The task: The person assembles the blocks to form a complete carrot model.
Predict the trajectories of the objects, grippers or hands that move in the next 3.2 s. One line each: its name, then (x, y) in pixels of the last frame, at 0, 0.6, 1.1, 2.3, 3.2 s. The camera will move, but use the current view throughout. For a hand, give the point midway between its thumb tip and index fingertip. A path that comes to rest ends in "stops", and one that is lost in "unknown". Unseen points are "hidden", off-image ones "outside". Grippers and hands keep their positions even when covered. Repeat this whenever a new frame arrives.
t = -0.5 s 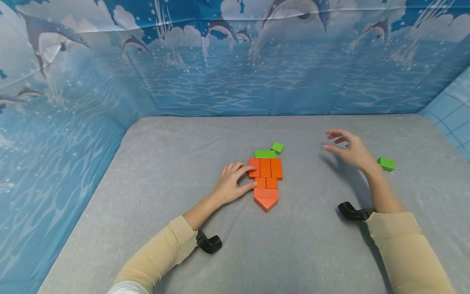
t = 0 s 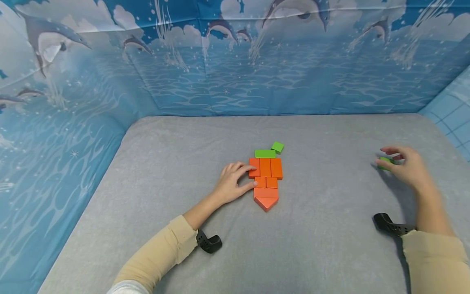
small green cube block: (386, 162) (380, 163) (380, 164) (285, 137) hidden
right hand: (385, 154) (382, 161) (388, 163) (294, 137) unknown

